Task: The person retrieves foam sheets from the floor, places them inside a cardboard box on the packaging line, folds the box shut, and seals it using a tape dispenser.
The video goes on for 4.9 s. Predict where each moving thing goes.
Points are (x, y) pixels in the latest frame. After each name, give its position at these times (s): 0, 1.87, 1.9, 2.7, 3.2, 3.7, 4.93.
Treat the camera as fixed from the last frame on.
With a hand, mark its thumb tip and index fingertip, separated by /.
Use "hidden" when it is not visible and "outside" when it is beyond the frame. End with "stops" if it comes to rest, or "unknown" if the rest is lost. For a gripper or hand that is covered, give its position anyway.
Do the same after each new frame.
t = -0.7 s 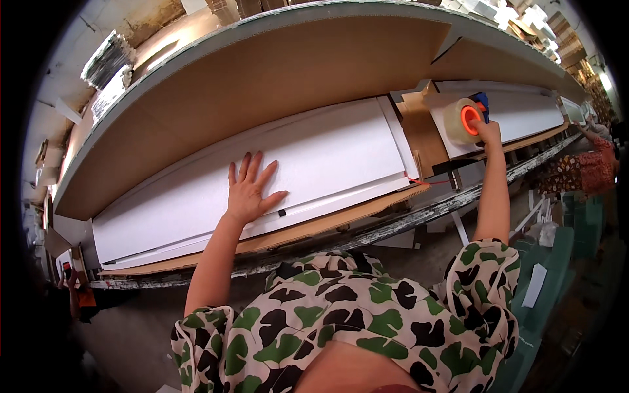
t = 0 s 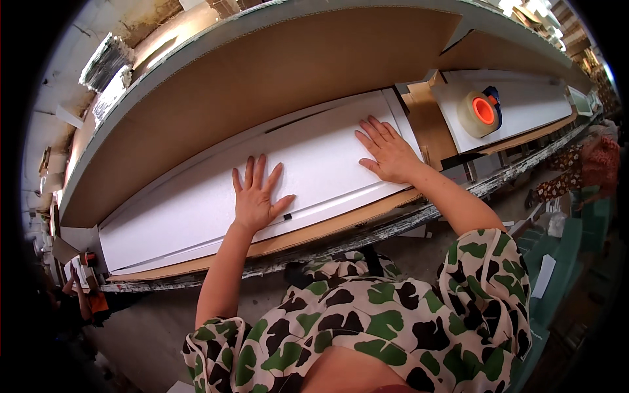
long brown DOZILY cardboard box: (280, 138) (251, 186) (253, 185) (266, 189) (260, 155) (203, 178) (155, 217)
left hand: (292, 197)/(280, 166) (257, 201)/(247, 176) (256, 198)/(247, 175) (235, 239)/(228, 223) (252, 191)/(246, 181) (167, 228)/(150, 210) (110, 250)/(106, 246)
right hand: (362, 161)/(359, 131) (306, 183)/(322, 152) (313, 204)/(320, 168) (329, 216)/(326, 195) (294, 176)/(296, 161) (297, 162)/(301, 146) (205, 227)/(207, 213)

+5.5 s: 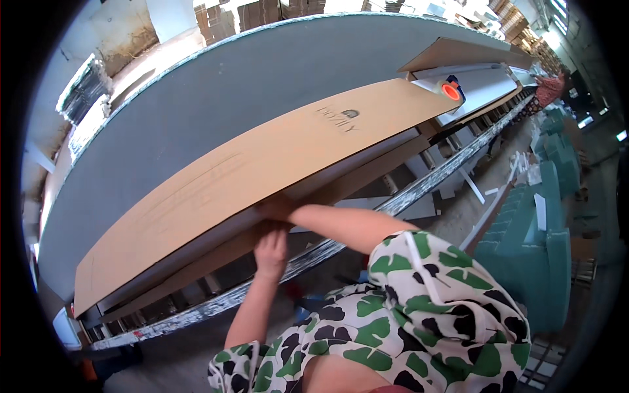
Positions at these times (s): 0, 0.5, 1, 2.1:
long brown DOZILY cardboard box: (270, 177) (304, 167) (307, 181) (304, 172)
left hand: (283, 239)/(282, 225) (274, 233)/(268, 235) (351, 189)/(336, 154) (353, 196)/(348, 164)
right hand: (253, 204)/(249, 196) (361, 188)/(338, 161) (353, 185)/(340, 170) (310, 113)/(309, 109)

